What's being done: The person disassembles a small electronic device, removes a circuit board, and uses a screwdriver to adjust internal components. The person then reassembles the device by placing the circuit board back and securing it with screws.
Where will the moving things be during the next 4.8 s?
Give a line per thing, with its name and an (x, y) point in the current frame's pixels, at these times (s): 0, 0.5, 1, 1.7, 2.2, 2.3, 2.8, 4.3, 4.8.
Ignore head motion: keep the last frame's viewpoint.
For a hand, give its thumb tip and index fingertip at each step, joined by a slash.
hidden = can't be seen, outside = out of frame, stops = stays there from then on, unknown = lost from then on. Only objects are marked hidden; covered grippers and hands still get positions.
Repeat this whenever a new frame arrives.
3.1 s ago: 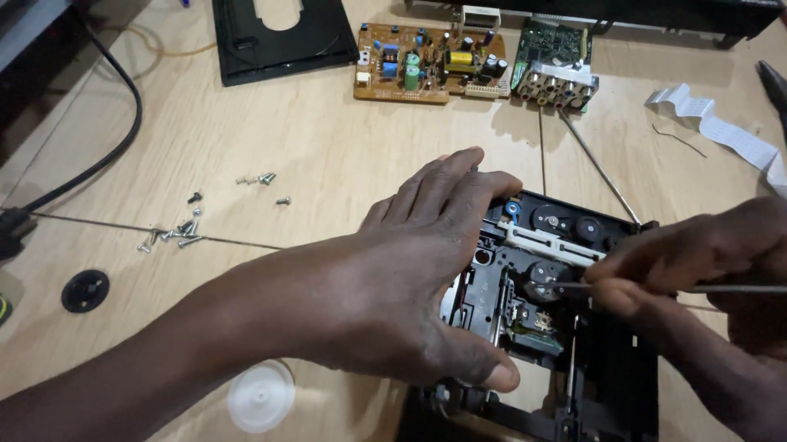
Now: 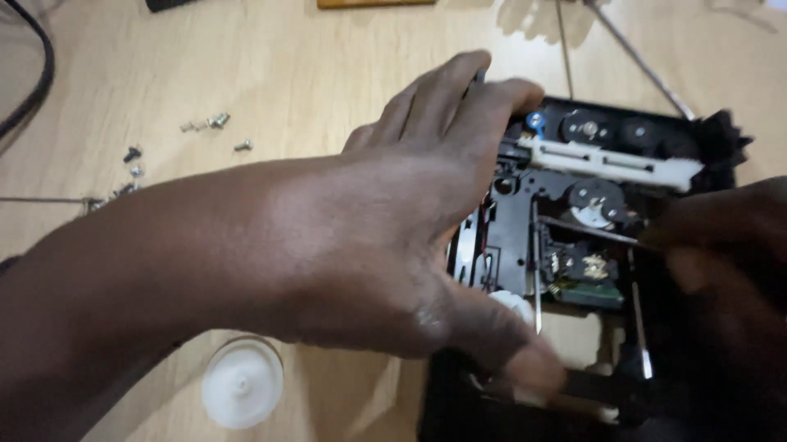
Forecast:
black disc drive mechanism: (584, 270) (578, 295) (581, 289) (578, 268) (577, 268) (577, 268) (579, 273) (613, 264) (610, 285)
long thin metal needle tool: (639, 242) (660, 257) (643, 253) hidden hidden hidden (636, 239) (651, 254) (643, 269)
laser pickup assembly: (580, 273) (580, 273) (587, 286) hidden hidden hidden (564, 279) (598, 274) (594, 288)
left hand: (560, 364)/(536, 68) (515, 415)/(531, 91) (513, 422)/(542, 88) (521, 419)/(540, 76) (522, 399)/(540, 75) (522, 400)/(544, 81) (518, 392)/(552, 117) (539, 287)/(578, 116) (548, 314)/(566, 87)
right hand: (659, 249)/(674, 303) (583, 339)/(582, 227) (569, 328)/(565, 243) unknown

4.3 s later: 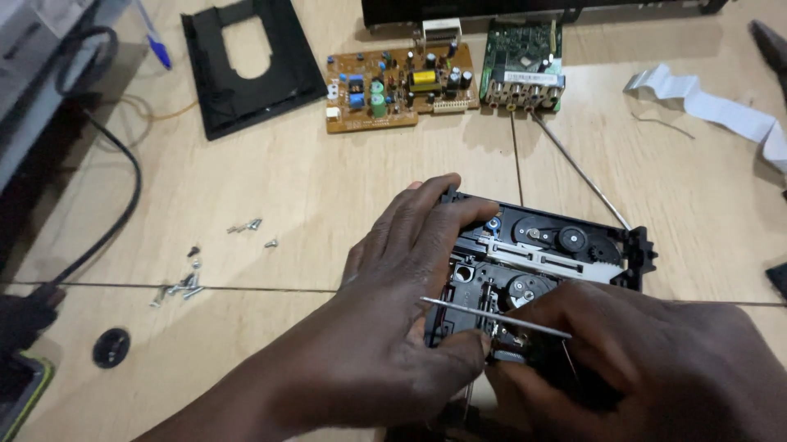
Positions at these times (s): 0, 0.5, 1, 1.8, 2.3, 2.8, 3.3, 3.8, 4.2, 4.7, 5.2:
black disc drive mechanism: (523, 331) (520, 348) (538, 356) (542, 371) (554, 371) (546, 378) (544, 379) (545, 376) (541, 379) (543, 381) (547, 379)
long thin metal needle tool: (541, 328) (548, 355) (770, 277) (775, 297) (713, 235) stops
short steel guide rod: (571, 362) (571, 362) (571, 362) (571, 362) (571, 362) (578, 395) (582, 359) (575, 348) (571, 348) (563, 349) (566, 355)
laser pickup assembly: (510, 340) (506, 351) (533, 354) (527, 358) (530, 357) (525, 358) (526, 357) (525, 354) (523, 356) (527, 360) (533, 366)
left hand: (469, 348)/(502, 216) (476, 369)/(488, 198) (514, 369)/(523, 282) (554, 372)/(549, 349) (547, 364)/(544, 335) (542, 366)/(540, 335) (536, 367)/(539, 335) (541, 367)/(540, 338) (541, 369)/(539, 338) (549, 372)/(543, 343) (567, 373)/(556, 345)
right hand: (510, 362)/(531, 344) (507, 373)/(520, 335) (633, 282)/(620, 267) (688, 277)/(709, 254) (673, 278)/(693, 251) (569, 382)/(595, 380) (585, 362)/(602, 378) (568, 327)/(571, 319) (569, 322)/(567, 298) (565, 325)/(552, 292) (575, 333)/(568, 318)

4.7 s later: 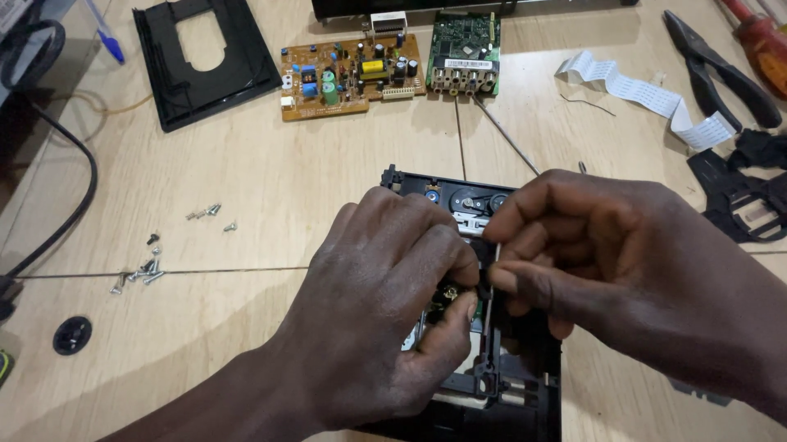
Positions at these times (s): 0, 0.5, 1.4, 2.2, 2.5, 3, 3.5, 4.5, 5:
short steel guide rod: (491, 292) (497, 299) (501, 309) (496, 323) (497, 323) (495, 332) (490, 331) (483, 324) (483, 324)
laser pickup assembly: (451, 297) (458, 303) (462, 313) (459, 314) (461, 315) (459, 315) (456, 313) (451, 305) (451, 307)
left hand: (469, 305)/(465, 281) (486, 306)/(478, 284) (489, 318)/(480, 295) (487, 317)/(479, 294) (490, 322)/(481, 295) (488, 319)/(473, 296) (484, 320)/(474, 293) (472, 311)/(464, 290) (476, 313)/(466, 291)
right hand: (495, 274)/(486, 248) (508, 283)/(502, 270) (536, 263)/(513, 262) (538, 287)/(513, 282) (539, 285)/(510, 277) (499, 352)/(506, 316) (498, 339)/(503, 316) unknown

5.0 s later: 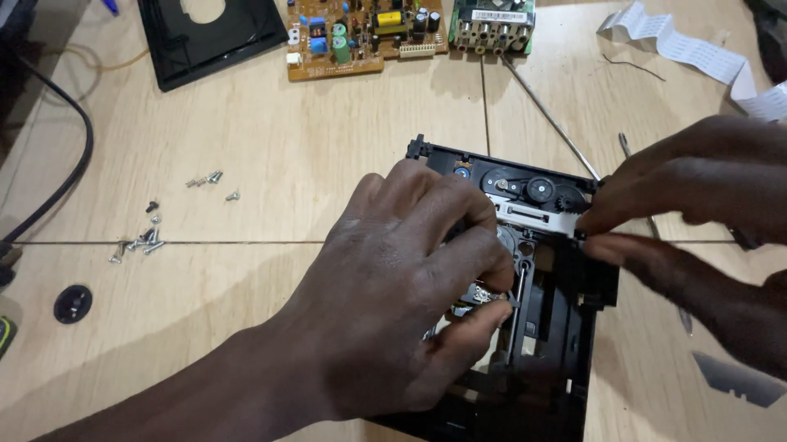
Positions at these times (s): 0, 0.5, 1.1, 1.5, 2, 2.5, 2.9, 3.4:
laser pickup assembly: (480, 296) (489, 302) (483, 300) (484, 288) (483, 291) (483, 291) (483, 291) (473, 349)
left hand: (508, 305)/(497, 279) (491, 346)/(511, 256) (474, 332)/(490, 192) (476, 316)/(495, 203) (472, 330)/(496, 215) (461, 393)/(474, 278) (417, 390)/(479, 277) (438, 390)/(467, 327)

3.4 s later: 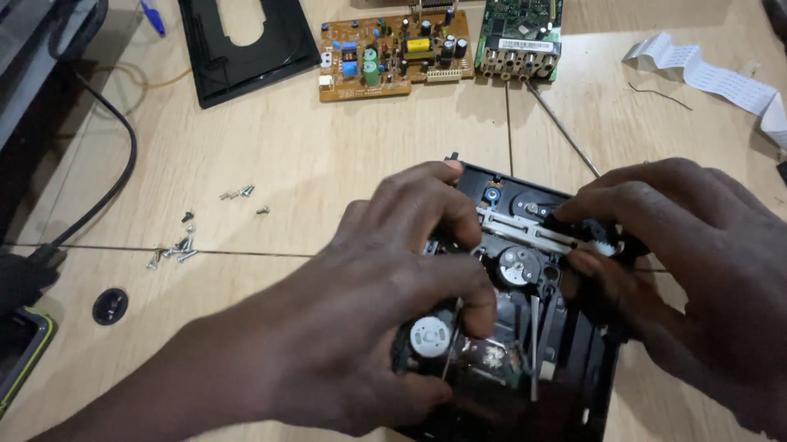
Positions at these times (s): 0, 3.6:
black disc drive mechanism: (502, 309) (475, 309)
laser pickup assembly: (489, 360) (480, 328)
left hand: (452, 400)/(482, 339) (428, 388)/(467, 208)
right hand: (586, 252)/(565, 213) (493, 355)/(508, 300)

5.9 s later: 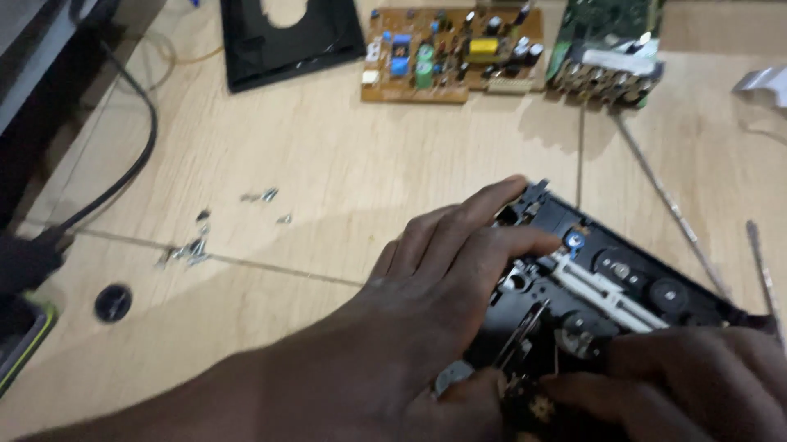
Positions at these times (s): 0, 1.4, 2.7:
black disc drive mechanism: (578, 356) (583, 413) (578, 414)
laser pickup assembly: (539, 405) (556, 440) (559, 431)
left hand: (510, 381)/(562, 248) outside/(595, 395) outside/(568, 406)
right hand: (547, 414)/(550, 379) (645, 432)/(631, 397) outside/(545, 436)

